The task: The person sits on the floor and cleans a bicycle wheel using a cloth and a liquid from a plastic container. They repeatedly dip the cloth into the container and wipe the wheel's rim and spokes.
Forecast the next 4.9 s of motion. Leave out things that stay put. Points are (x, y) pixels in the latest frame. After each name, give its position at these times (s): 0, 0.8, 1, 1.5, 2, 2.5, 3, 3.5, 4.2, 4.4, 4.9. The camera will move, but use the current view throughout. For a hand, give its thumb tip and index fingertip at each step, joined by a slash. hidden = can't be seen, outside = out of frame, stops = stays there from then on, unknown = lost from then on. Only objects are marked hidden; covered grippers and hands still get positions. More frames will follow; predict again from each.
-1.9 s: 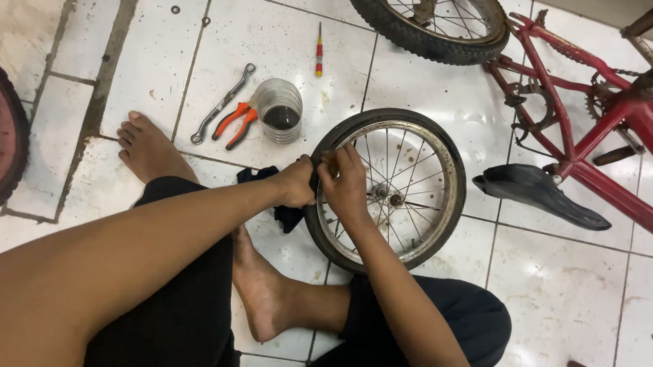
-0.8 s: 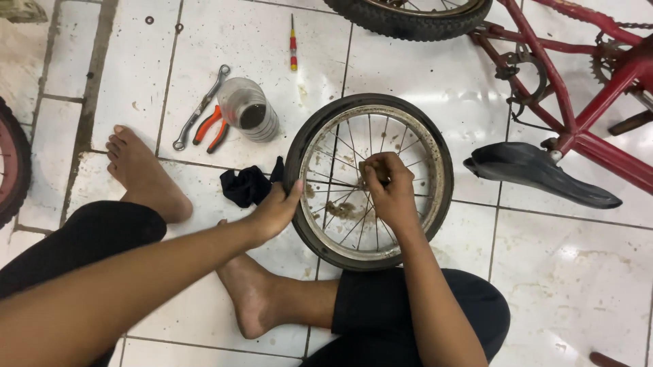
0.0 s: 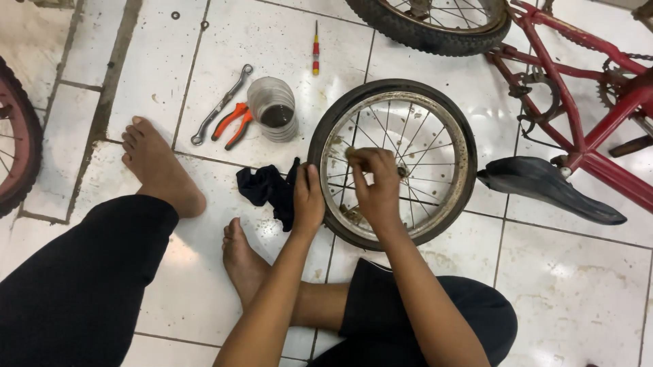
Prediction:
small spoked bicycle wheel with smooth black tire: (392, 165) (381, 164) (381, 165) (381, 164) (380, 165) (376, 165) (378, 165) (376, 164) (382, 164) stops
small yellow-brown scrubbing cloth: (354, 156) (329, 151) (324, 192) (329, 194) (326, 191) (320, 155) (326, 152) (329, 158) (327, 188) (340, 210) (344, 217)
left hand: (311, 163)/(314, 162) (301, 174)/(312, 171) (302, 176)/(310, 175) (303, 177)/(312, 175) (304, 176)/(312, 176) (300, 177)/(313, 174) (301, 176)/(313, 173) (299, 179)/(312, 174) (306, 176)/(314, 175) (305, 174)/(313, 173) (304, 180)/(313, 178)
right hand: (353, 162)/(349, 155) (321, 153)/(324, 152) (320, 195)/(321, 192) (325, 199)/(326, 196) (319, 194)/(322, 187) (316, 152)/(317, 152) (323, 152)/(325, 152) (325, 157)/(325, 156) (324, 191)/(323, 184) (337, 212)/(336, 205) (340, 219)/(339, 214)

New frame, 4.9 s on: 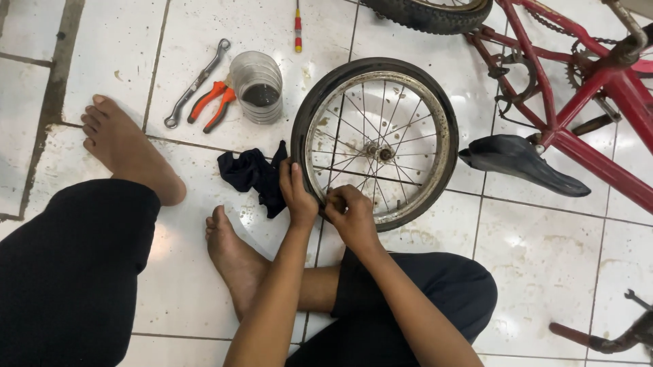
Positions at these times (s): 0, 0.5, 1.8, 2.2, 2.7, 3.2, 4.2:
small yellow-brown scrubbing cloth: (335, 200) (332, 197) (361, 209) (350, 200) (370, 205) (372, 201) (397, 197)
left hand: (294, 163)/(303, 161) (299, 161)/(308, 160) (315, 159)/(310, 162) (318, 161)/(306, 163) (316, 158)/(305, 158) (316, 162)/(303, 158) (391, 189)/(368, 143)
right hand: (331, 202)/(330, 197) (326, 198)/(327, 194) (356, 216)/(356, 211) (344, 211)/(346, 203) (363, 213)/(364, 206) (365, 212)/(367, 205) (391, 208)/(392, 195)

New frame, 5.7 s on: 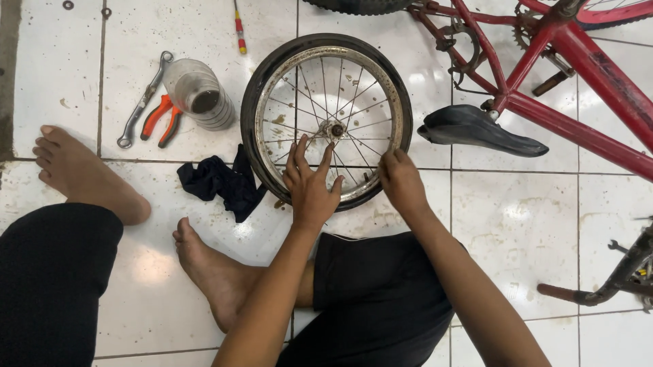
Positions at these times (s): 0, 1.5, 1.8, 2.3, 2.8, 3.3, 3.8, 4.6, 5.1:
small yellow-brown scrubbing cloth: (386, 161) (374, 177) (386, 170) (358, 187) (352, 195) (367, 183) (387, 172) (386, 172) (394, 168)
left hand: (340, 177)/(332, 147) (336, 179)/(331, 149) (342, 178)/(332, 150) (347, 179)/(332, 151) (347, 180)/(334, 153) (346, 183)/(334, 154) (345, 181)/(335, 153) (342, 183)/(334, 154) (314, 180)/(320, 151)
right hand: (381, 171)/(383, 162) (370, 185)/(370, 174) (384, 180)/(385, 167) (354, 198)/(356, 191) (350, 209)/(348, 197) (362, 196)/(364, 188) (386, 185)/(387, 174) (382, 180)/(384, 170) (396, 171)/(395, 158)

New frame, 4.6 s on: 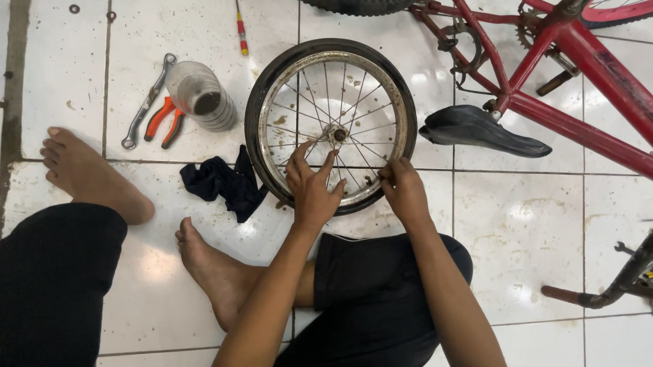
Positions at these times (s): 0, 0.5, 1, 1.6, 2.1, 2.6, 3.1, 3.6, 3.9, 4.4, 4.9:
small yellow-brown scrubbing cloth: (387, 172) (394, 168) (363, 196) (369, 184) (381, 177) (368, 188) (390, 171) (398, 162) (400, 161) (385, 171) (383, 178)
left hand: (343, 183)/(335, 154) (315, 180)/(321, 152) (349, 173)/(350, 142) (348, 174)/(349, 142) (348, 174)/(350, 141) (345, 174)/(349, 140) (341, 179)/(348, 141) (339, 183)/(350, 145) (335, 182)/(350, 147) (329, 181)/(346, 149) (325, 182)/(348, 151)
right hand: (384, 180)/(385, 170) (396, 171)/(395, 159) (360, 207)/(353, 198) (362, 198)/(362, 189) (376, 185)/(376, 181) (363, 199)/(363, 192) (383, 182)/(384, 175) (393, 168)/(396, 162) (395, 169)/(400, 162) (381, 186)/(381, 177) (380, 195)/(377, 185)

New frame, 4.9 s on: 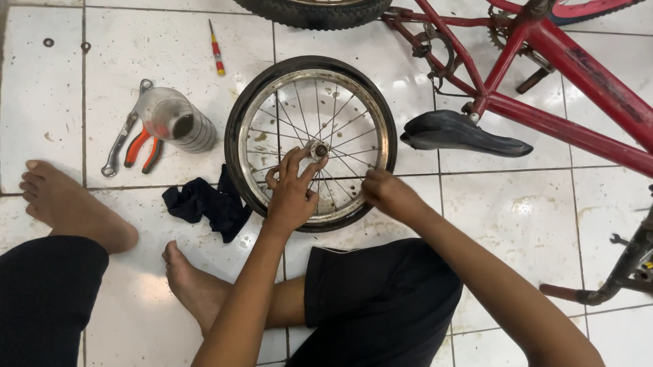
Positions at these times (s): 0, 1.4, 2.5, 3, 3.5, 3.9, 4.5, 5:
clear ribbed plastic container: (177, 119) (177, 119) (177, 119) (171, 122) (210, 187) (234, 205) (232, 214) (229, 220)
small yellow-brown scrubbing cloth: (368, 185) (360, 162) (303, 184) (282, 171) (270, 186) (230, 206) (215, 215) (208, 220)
left hand: (308, 194)/(327, 161) (295, 184)/(306, 162) (184, 148)/(140, 85) (187, 143)/(143, 88) (210, 230)/(181, 144) (231, 242)/(222, 161) (222, 249)/(221, 174) (207, 251)/(225, 196)
right hand: (366, 202)/(363, 192) (364, 157)/(360, 151) (308, 174)/(306, 171) (284, 168)/(282, 158) (267, 197)/(287, 172) (220, 217)/(226, 182) (238, 204)/(232, 203) (223, 225)/(219, 206)

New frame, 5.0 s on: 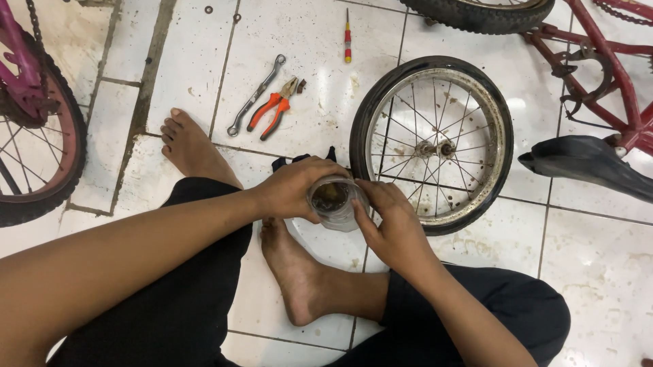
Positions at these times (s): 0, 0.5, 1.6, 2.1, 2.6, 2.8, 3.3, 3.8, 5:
clear ribbed plastic container: (337, 201) (345, 208) (332, 182) (329, 175) (324, 174) (321, 174) (319, 178) (319, 179) (323, 185)
small yellow-brown scrubbing cloth: (330, 195) hidden (332, 183) (332, 181) (340, 182) (339, 182) (329, 182) (332, 190) (338, 188)
left hand: (322, 224)/(350, 176) (331, 228)/(360, 189) (323, 201)/(343, 154) (316, 200)/(337, 151) (315, 199)/(335, 150) (317, 199)/(335, 151) (323, 200)/(335, 154) (318, 202)/(335, 155) (323, 207)/(341, 161)
right hand: (357, 202)/(355, 183) (343, 221)/(340, 223) (345, 208)/(338, 202) (346, 188)/(329, 171) (343, 186)/(331, 183) (345, 185)/(334, 179) (336, 188)/(334, 174) (330, 200)/(333, 191) (343, 193)/(337, 193)

